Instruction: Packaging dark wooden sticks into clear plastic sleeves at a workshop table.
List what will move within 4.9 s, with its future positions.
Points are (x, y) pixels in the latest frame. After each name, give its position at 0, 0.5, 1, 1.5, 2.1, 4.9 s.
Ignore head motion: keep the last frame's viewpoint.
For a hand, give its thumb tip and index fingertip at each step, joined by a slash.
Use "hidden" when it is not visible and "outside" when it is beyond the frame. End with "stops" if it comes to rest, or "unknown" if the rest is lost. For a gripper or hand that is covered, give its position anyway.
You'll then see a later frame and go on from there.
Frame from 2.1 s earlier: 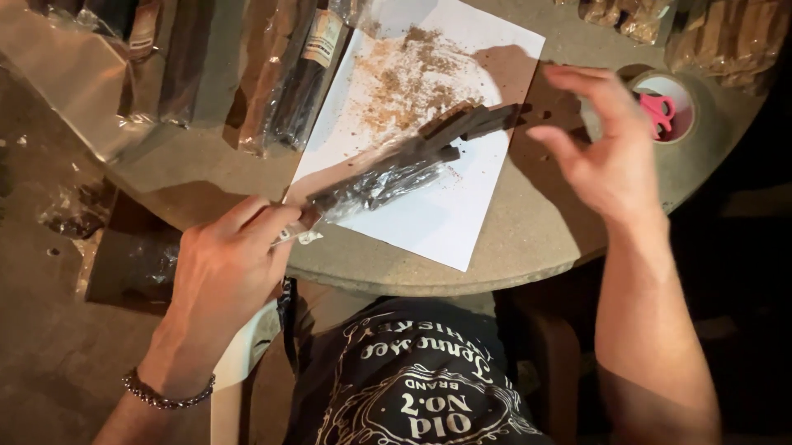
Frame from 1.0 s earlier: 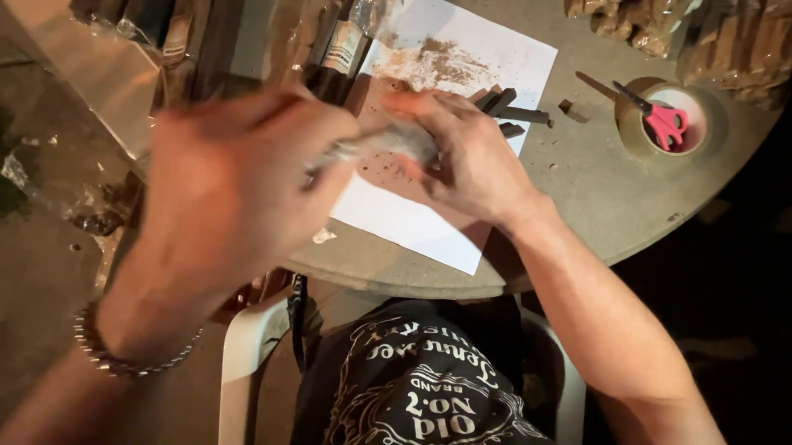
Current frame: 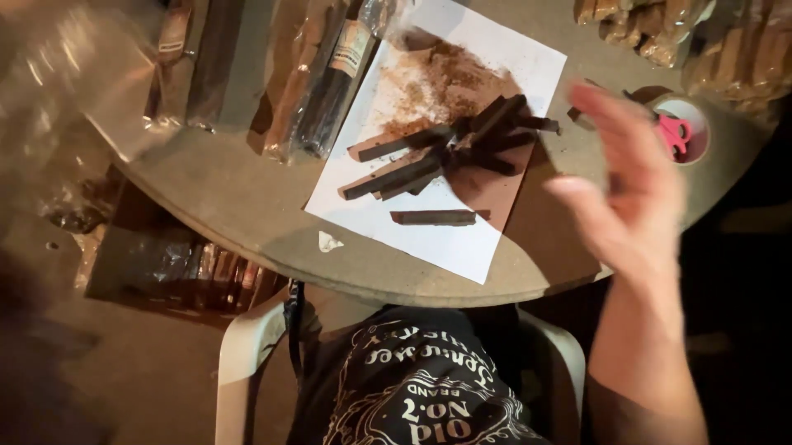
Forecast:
clear plastic sleeve with label: (467, 181) (634, 216) (544, 206) outside (267, 36) (267, 36)
right hand: (542, 190)/(576, 97) (564, 264)/(529, 231) (598, 172)/(573, 187) (587, 204)/(566, 181) (592, 230)/(579, 208) outside

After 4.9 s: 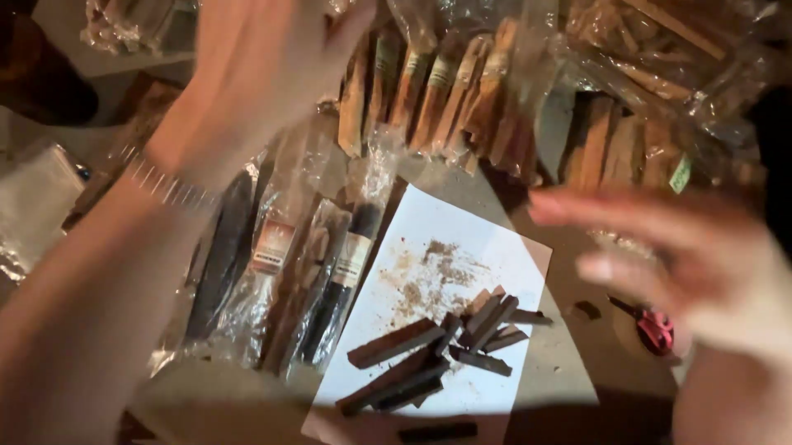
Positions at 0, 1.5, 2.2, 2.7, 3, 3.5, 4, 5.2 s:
bunch of dark wooden sticks: (439, 349) (438, 359) (446, 358) (452, 369) (456, 363) (456, 361) (454, 368) (481, 362)
long dark wooden stick: (394, 342) (394, 342) (394, 342) (394, 342) (394, 342) (394, 342) (404, 329) (452, 306)
right hand: (581, 268)/(543, 192) (476, 352)/(465, 322) (472, 434)/(456, 418) (553, 405)/(548, 397) (525, 383)/(523, 363) (532, 332)/(513, 329) (556, 440)/(555, 429) outside

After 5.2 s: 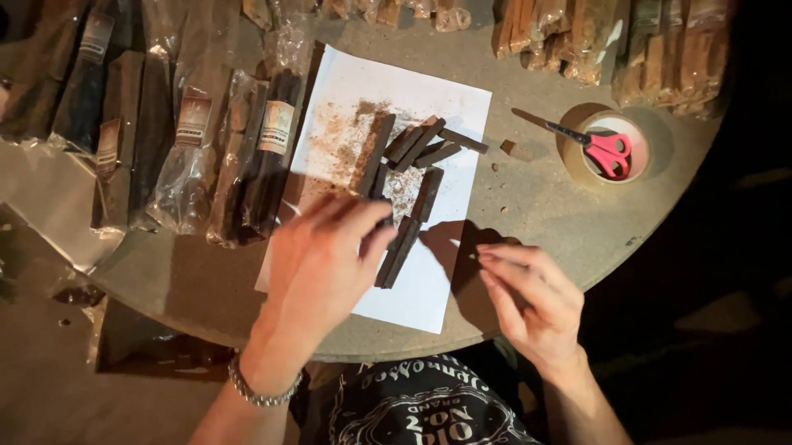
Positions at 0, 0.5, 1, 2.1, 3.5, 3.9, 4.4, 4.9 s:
bunch of dark wooden sticks: (406, 198) (391, 205) (381, 204) (394, 200) (398, 198) (407, 194) (411, 194) (404, 203)
left hand: (393, 226)/(392, 214) (367, 262)/(357, 252) (348, 272)/(343, 257) (405, 303)/(395, 281) (371, 298)/(365, 275) (381, 302)/(379, 275) (376, 293)/(386, 273) (355, 198)/(354, 182)
right hand: (482, 275)/(480, 265) (450, 245)/(446, 213) (438, 245)/(433, 211) (457, 197)/(450, 174) (422, 220)/(395, 219) (400, 243)/(403, 222) (457, 176)/(450, 150) (490, 247)/(500, 215)

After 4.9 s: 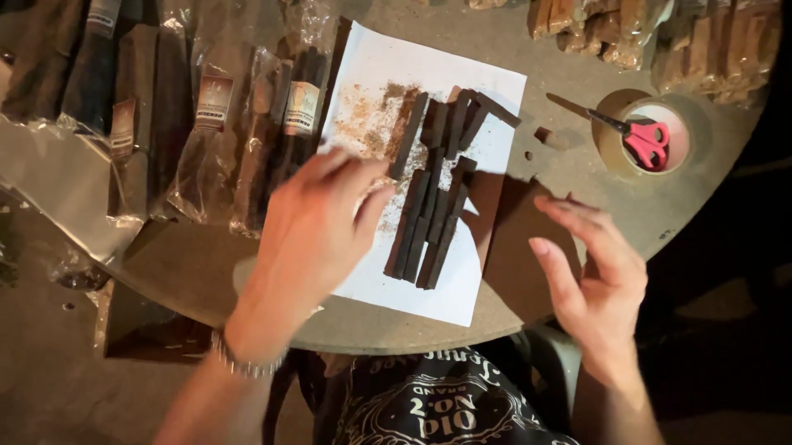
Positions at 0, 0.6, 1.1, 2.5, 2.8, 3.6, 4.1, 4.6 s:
bunch of dark wooden sticks: (437, 192) (437, 192) (451, 205) (437, 217) (431, 213) stops
left hand: (390, 188)/(389, 171) (413, 191)/(408, 146) (442, 239)/(432, 219) (412, 274)/(411, 172) (397, 263)/(392, 157) (439, 130)/(434, 90) (436, 115)/(453, 88) (429, 112)/(433, 111)
right hand: (532, 240)/(543, 207) (541, 246)/(546, 230) (476, 307)/(486, 274) (433, 297)/(459, 256) (451, 288)/(472, 234) (496, 130)/(446, 103) (510, 106)/(477, 92) (489, 215)/(480, 191)

